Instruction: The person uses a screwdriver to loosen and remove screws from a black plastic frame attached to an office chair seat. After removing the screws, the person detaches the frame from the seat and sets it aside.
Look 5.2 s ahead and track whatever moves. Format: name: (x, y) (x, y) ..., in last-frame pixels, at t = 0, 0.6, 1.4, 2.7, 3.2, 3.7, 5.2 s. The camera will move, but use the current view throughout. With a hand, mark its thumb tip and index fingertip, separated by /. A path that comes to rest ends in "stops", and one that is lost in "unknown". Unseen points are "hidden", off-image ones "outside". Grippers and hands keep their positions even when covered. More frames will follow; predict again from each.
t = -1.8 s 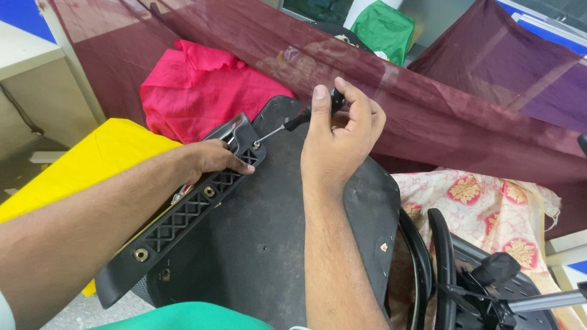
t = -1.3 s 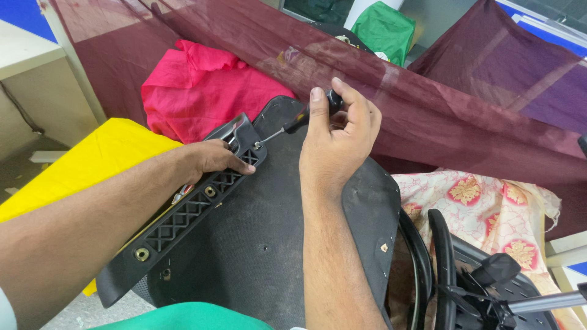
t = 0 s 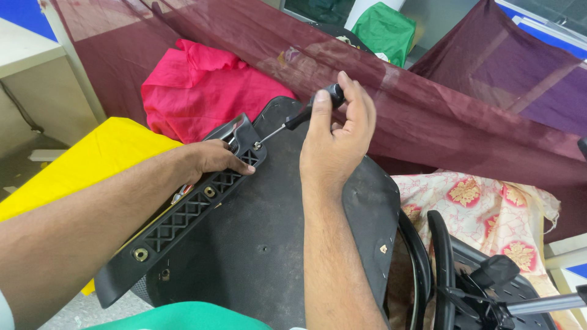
right hand: (323, 95)/(343, 74) (322, 94)/(340, 85) (327, 94)/(343, 78) (331, 96)/(356, 73) (328, 96)/(346, 73) (326, 97)/(342, 80) (325, 96)/(343, 82)

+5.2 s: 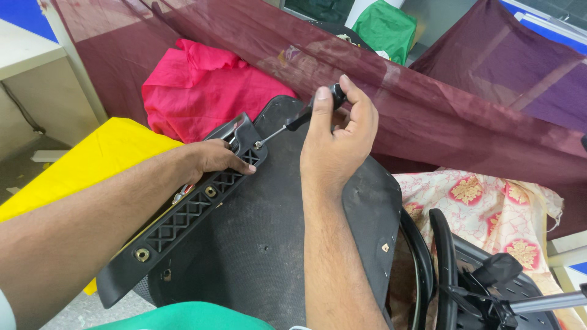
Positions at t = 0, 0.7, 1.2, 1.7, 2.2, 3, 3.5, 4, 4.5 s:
right hand: (325, 94)/(343, 80) (326, 95)/(344, 79) (323, 95)/(342, 67) (325, 94)/(347, 71) (330, 100)/(357, 74) (327, 95)/(346, 76) (330, 95)/(351, 75) (334, 93)/(355, 71) (325, 98)/(349, 74)

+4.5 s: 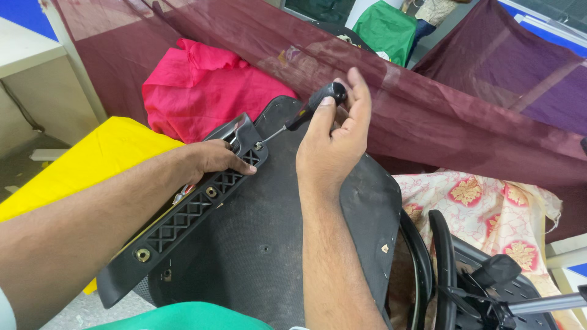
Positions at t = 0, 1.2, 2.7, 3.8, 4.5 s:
right hand: (327, 99)/(351, 75) (321, 92)/(338, 84) (327, 94)/(346, 74) (322, 94)/(340, 77) (325, 92)/(348, 72)

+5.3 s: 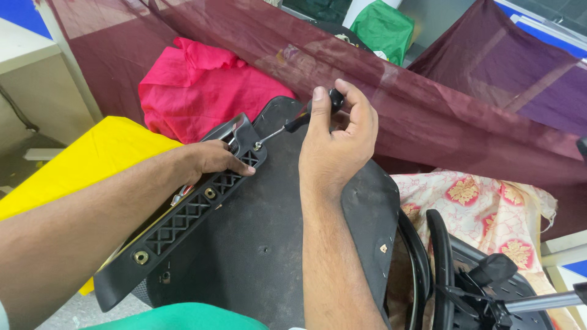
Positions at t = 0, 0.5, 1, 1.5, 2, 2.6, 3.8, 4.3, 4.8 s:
black-handled screwdriver: (300, 119) (297, 117) (301, 121) (300, 123) (298, 120) (293, 123) (264, 149) stops
right hand: (320, 94)/(341, 83) (320, 94)/(340, 76) (325, 101)/(342, 77) (324, 102)/(346, 83) (317, 100)/(341, 79) (306, 106)/(334, 82) (251, 150)/(258, 151) (250, 150)/(257, 151) (255, 152)/(261, 150)

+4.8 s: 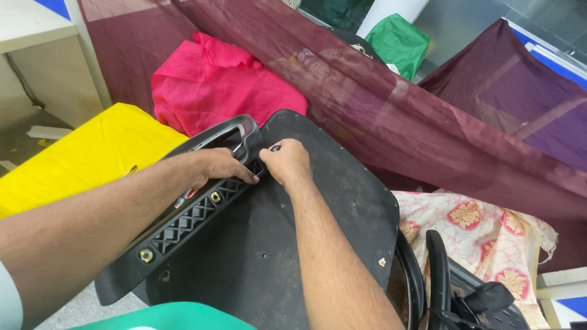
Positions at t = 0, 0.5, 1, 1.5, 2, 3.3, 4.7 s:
black-handled screwdriver: (276, 149) (286, 188) (291, 197) (281, 197) (260, 196) (225, 168) (142, 139)
red-handled screwdriver: (188, 195) (187, 195) (186, 196) (189, 204) (228, 138) (112, 216) (157, 171)
silver screw: hidden hidden (267, 156) (263, 159) (246, 165) hidden hidden
left hand: (256, 182)/(251, 181) (254, 183)/(249, 181) (254, 182)/(243, 180) (243, 187)/(218, 180) (240, 168)/(242, 157) (133, 210)/(123, 209) (153, 123)/(163, 132)
right hand: (266, 154)/(272, 153) (265, 155)/(267, 160) (275, 154)/(273, 153) (268, 154)/(266, 154) (252, 160)/(250, 160) (232, 176)/(245, 177) (194, 149)/(201, 153)

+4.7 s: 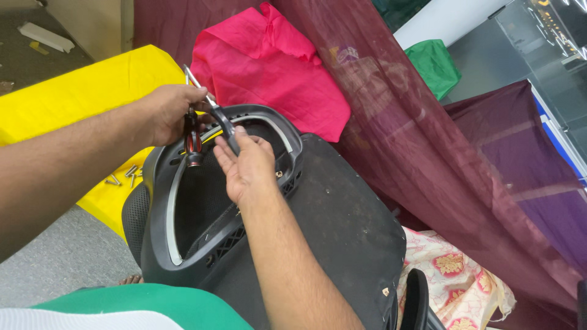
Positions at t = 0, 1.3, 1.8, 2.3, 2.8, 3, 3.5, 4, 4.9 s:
black-handled screwdriver: (220, 119) (117, 164) (142, 173) stops
black plastic armrest frame: (209, 202) (209, 202) (209, 202) (209, 202) (209, 202) (209, 202) (209, 202) (213, 183) (216, 176)
red-handled screwdriver: (193, 139) (89, 167) hidden hidden hidden hidden (126, 160) stops
left hand: (205, 88)/(212, 101) (136, 155)/(132, 147) (179, 156)/(173, 145) (172, 153)/(161, 141) (166, 158)/(165, 146) (164, 149)/(163, 141) (212, 109)/(209, 95) (253, 209)/(243, 165) (251, 197)/(265, 153)
right hand: (241, 131)/(243, 136) (242, 163)/(250, 150) (242, 166)/(251, 150) (243, 166)/(251, 151) (249, 165)/(253, 153) (266, 167)/(272, 157) (285, 194)/(297, 181) (288, 208)/(318, 196) (295, 215)/(321, 204)

